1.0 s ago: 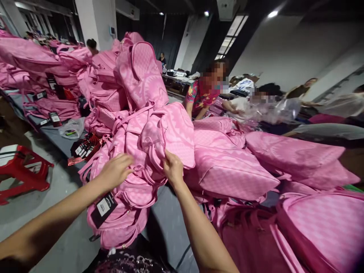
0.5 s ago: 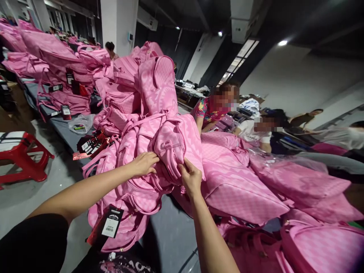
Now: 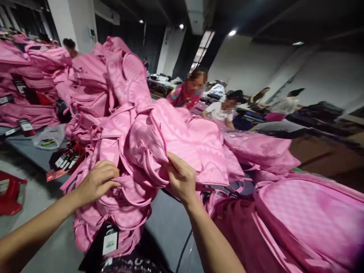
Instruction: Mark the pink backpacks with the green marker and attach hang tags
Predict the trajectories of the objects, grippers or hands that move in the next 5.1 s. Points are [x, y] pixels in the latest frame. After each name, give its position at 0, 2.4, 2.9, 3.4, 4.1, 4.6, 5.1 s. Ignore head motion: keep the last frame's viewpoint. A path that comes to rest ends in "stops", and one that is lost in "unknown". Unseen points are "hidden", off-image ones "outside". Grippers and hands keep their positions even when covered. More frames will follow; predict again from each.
pink patterned backpack: [171, 146] [171, 146] [171, 146] [179, 154] [165, 144] [190, 167] [191, 172]

